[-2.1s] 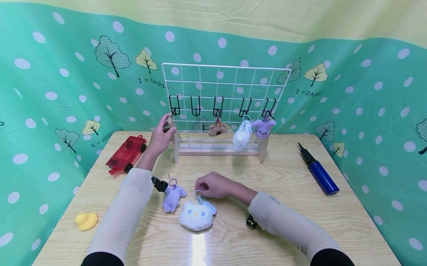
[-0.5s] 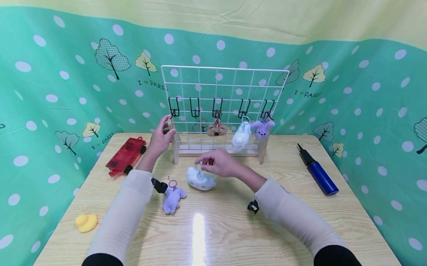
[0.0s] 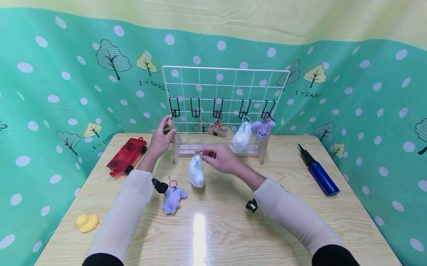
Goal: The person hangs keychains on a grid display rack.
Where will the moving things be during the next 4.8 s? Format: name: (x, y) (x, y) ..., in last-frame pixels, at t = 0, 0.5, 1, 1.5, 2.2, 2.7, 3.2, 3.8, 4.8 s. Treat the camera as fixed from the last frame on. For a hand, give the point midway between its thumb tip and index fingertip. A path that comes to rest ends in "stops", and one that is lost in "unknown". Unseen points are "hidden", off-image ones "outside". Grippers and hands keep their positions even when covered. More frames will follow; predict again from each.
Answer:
white plush keychain with blue ring: (197, 172) (197, 164) (195, 155) (192, 146) (191, 141) (192, 140) (193, 135) stops
right hand: (196, 156) (196, 144) (196, 133) (195, 124) (194, 120) (196, 120) (197, 126) (194, 141) (237, 141)

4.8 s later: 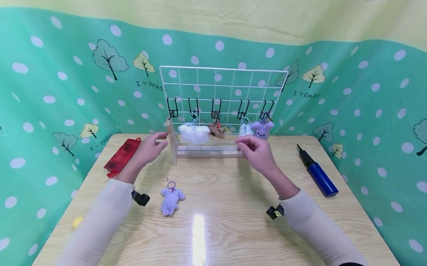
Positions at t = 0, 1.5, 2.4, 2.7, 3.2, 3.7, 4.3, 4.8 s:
purple plush keychain: (171, 201) (171, 201) (171, 201) (172, 201) (172, 198) (173, 184) (172, 166) (169, 151)
left hand: (164, 137) (168, 185) (166, 186) (166, 186) (166, 180) (165, 169) (164, 149) (160, 132)
right hand: (235, 142) (269, 121) stops

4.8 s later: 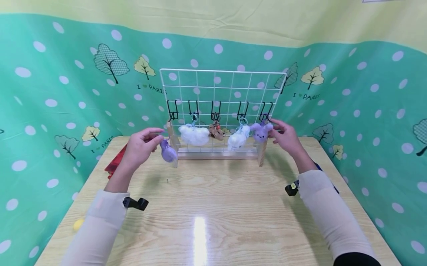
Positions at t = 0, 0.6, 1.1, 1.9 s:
purple plush keychain: (169, 152) (171, 139) (172, 139) (174, 136)
left hand: (160, 134) (161, 121) (163, 121) (156, 122)

